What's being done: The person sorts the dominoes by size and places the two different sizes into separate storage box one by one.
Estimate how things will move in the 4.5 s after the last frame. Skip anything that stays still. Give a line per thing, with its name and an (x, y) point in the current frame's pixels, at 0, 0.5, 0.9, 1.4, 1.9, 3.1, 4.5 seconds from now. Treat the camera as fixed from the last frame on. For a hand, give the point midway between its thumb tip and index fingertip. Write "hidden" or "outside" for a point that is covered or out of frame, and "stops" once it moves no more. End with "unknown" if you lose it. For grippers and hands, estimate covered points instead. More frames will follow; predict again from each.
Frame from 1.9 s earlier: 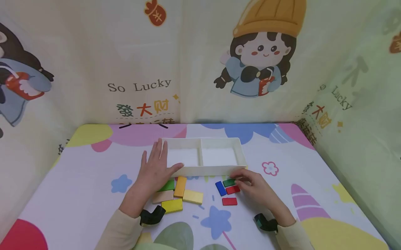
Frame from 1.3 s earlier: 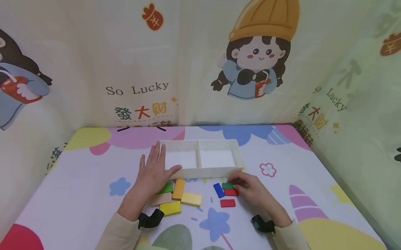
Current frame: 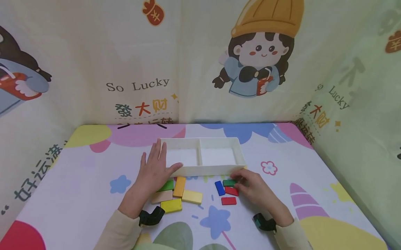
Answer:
small dark green domino: (229, 183) (230, 179) (231, 176) (231, 165) (224, 156) (208, 153) (206, 153)
right hand: (232, 184) (233, 181) (235, 177) (235, 166) (228, 156) (210, 151) (206, 152)

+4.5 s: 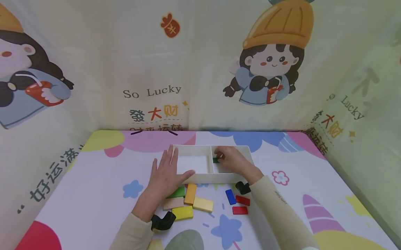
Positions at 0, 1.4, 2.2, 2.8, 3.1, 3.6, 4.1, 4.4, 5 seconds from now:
small red domino: (242, 200) (242, 200) (242, 200) (242, 198) (242, 197) (240, 194) (241, 194) (243, 190) (242, 185)
right hand: (216, 158) (248, 183) (246, 199) (244, 198) (243, 198) (241, 196) (243, 196) (246, 191) (245, 187)

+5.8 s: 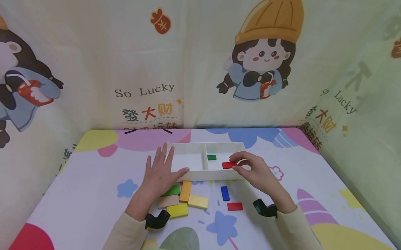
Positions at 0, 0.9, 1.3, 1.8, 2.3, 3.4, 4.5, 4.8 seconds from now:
small red domino: (229, 165) (218, 161) (214, 160) stops
right hand: (231, 165) (218, 160) (215, 159) (213, 161) (212, 160) (221, 159) (238, 181) (232, 185)

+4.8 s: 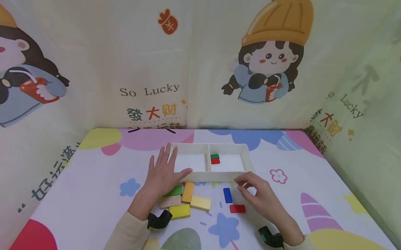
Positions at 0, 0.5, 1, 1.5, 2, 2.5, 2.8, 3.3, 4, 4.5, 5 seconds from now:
small blue domino: (227, 195) (227, 195) (228, 195) (228, 194) (225, 194) (225, 193) (225, 194) (225, 194) (226, 187) (225, 181) (223, 168)
right hand: (236, 187) (231, 193) (226, 199) (225, 198) (226, 197) (226, 196) (226, 195) (228, 194) (229, 188) (227, 183) (226, 171)

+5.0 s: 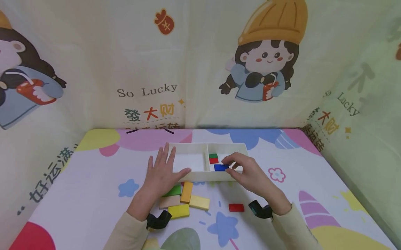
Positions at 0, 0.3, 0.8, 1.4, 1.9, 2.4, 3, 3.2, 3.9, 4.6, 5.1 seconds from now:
small blue domino: (221, 167) (220, 164) (216, 163) (215, 164) stops
right hand: (224, 170) (222, 165) (219, 163) (216, 164) (213, 164) (214, 164) (222, 162) (224, 163) (233, 176) (239, 198) (235, 207)

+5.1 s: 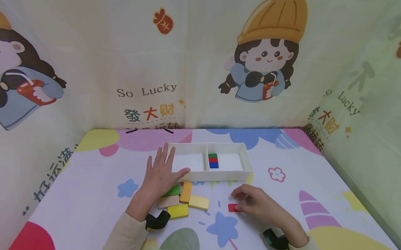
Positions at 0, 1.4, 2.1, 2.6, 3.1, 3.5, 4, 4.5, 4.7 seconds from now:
small red domino: (235, 208) (234, 203) (233, 196) (232, 187) (230, 174) (227, 165) (224, 162) (219, 166) (217, 167)
right hand: (233, 206) (236, 206) (236, 199) (235, 190) (233, 177) (230, 168) (226, 165) (221, 167) (219, 168)

